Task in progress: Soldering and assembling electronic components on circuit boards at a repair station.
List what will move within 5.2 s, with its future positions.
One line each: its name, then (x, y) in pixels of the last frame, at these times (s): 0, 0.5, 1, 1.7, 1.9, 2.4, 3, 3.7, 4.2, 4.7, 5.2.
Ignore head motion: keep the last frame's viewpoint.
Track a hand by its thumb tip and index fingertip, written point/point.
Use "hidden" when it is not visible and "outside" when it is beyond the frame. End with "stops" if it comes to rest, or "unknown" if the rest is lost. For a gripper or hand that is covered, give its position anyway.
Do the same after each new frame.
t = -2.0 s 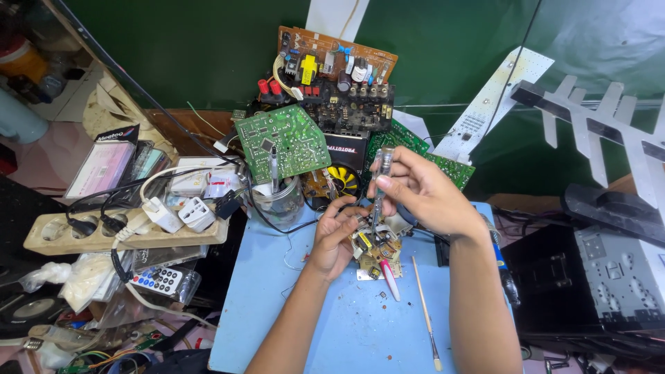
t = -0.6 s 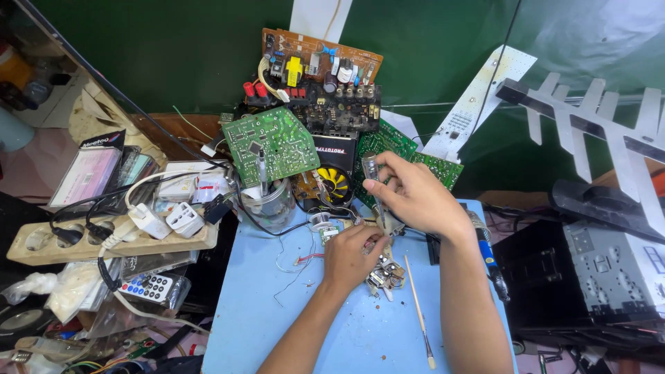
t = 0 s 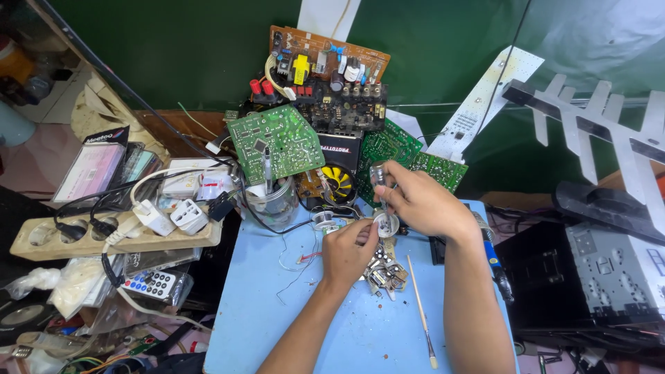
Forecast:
clear tester screwdriver: (381, 190) (375, 190) (376, 189) (378, 185) (378, 184) (373, 189) (379, 190) (377, 187) (377, 185) (368, 186) (371, 179)
round white LED bulb base: (386, 224) (382, 224) (382, 223) (380, 223) (380, 223) (382, 225) (382, 227) (373, 225) (372, 222) stops
left hand: (375, 225)/(375, 224) (371, 226)/(371, 224) (371, 226)/(371, 224) (370, 225)/(370, 225) (370, 224)/(369, 225) (370, 225)/(370, 225) (370, 224)/(370, 223) (384, 233)/(373, 206) (384, 232)/(368, 204) (377, 231)/(366, 202) (375, 231)/(360, 200)
right hand: (380, 189)/(381, 193) (374, 186)/(375, 191) (373, 184)/(375, 190) (376, 173)/(374, 175) (376, 174)/(375, 177) (369, 185)/(370, 183) (369, 183)/(369, 177) (368, 180)/(368, 174) (368, 179)/(366, 173) (366, 182)/(364, 179) (369, 169)/(366, 171)

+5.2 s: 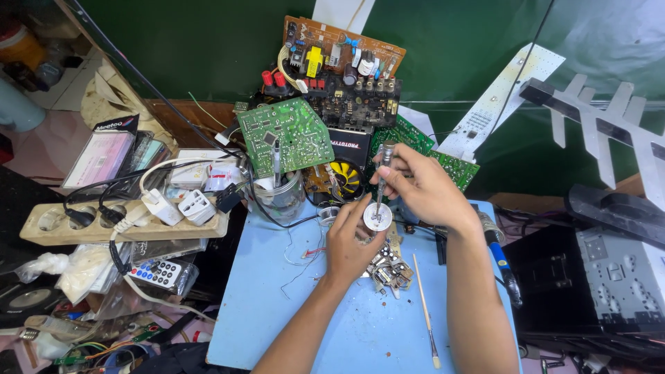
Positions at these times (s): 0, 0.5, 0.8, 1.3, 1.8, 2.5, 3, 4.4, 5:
clear tester screwdriver: (382, 176) (383, 174) (382, 172) (372, 176) (366, 178) (372, 173) (377, 168) (381, 167) (384, 167)
right hand: (380, 165)/(377, 167) (387, 161)/(375, 152) (384, 159)/(371, 145) (376, 166)/(360, 141) (368, 169)/(353, 142) (371, 165)/(365, 136) (377, 160)/(372, 133) (391, 153)/(378, 144) (394, 154)/(379, 139)

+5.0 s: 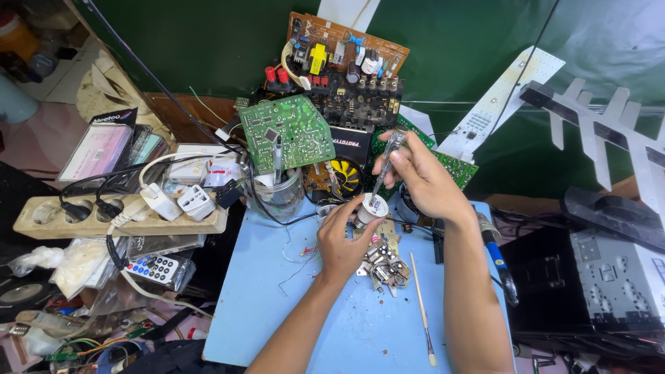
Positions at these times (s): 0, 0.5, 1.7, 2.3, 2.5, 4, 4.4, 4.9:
clear tester screwdriver: (386, 165) (381, 166) (386, 164) (390, 161) (386, 163) (396, 165) (397, 164) (399, 157)
left hand: (382, 219)/(363, 196) (371, 217)/(355, 192) (370, 219)/(355, 189) (369, 222)/(354, 189) (367, 220)/(353, 188) (378, 223)/(358, 190) stops
right hand: (396, 152)/(381, 138) (388, 156)/(380, 142) (397, 151)/(381, 125) (401, 147)/(386, 121) (394, 151)/(379, 125) (405, 141)/(395, 127) (406, 144)/(394, 125) (397, 150)/(399, 122)

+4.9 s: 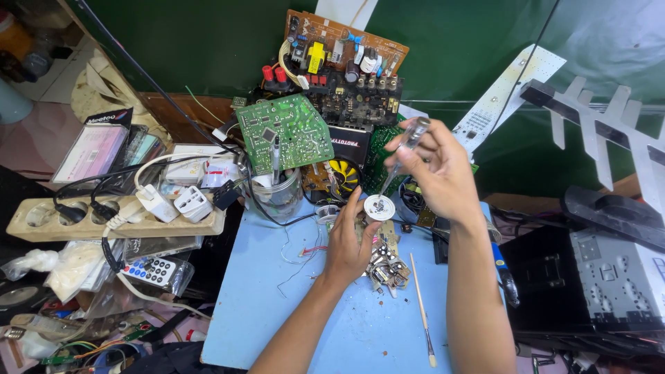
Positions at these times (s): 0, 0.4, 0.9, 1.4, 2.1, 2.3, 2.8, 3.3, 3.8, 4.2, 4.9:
clear tester screwdriver: (400, 157) (417, 147) (416, 153) (416, 150) (415, 150) (415, 150) (414, 149) (415, 149) (397, 165) stops
left hand: (377, 221)/(357, 189) (377, 221)/(356, 188) (385, 223)/(371, 190) (383, 223)/(370, 193) (382, 222)/(369, 194) (383, 220)/(370, 193) (382, 221)/(369, 192) (382, 222)/(368, 193) (382, 220)/(366, 191) stops
right hand: (398, 150)/(400, 122) (417, 131)/(426, 121) (434, 121)/(425, 120) (425, 125)/(422, 121) (422, 125)/(420, 120) (423, 125)/(421, 121) (423, 125)/(419, 123) (433, 123)/(423, 120) (411, 134)/(396, 138) (406, 135)/(393, 139) (405, 139)/(389, 142)

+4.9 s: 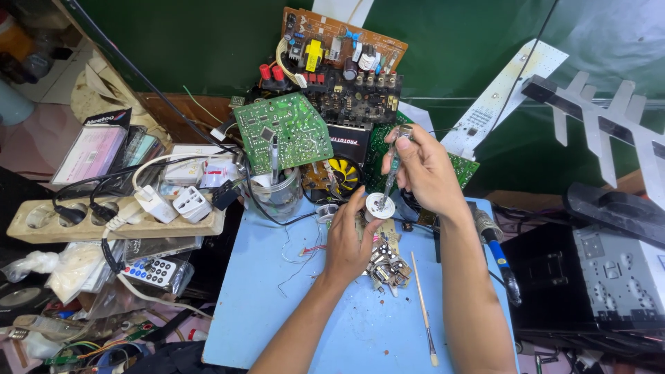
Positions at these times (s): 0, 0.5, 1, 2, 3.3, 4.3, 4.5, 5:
right hand: (404, 136)/(387, 140) (404, 133)/(389, 135) (405, 132)/(391, 134) (401, 134)/(391, 135) (396, 133)/(391, 136) (411, 129)/(398, 131) stops

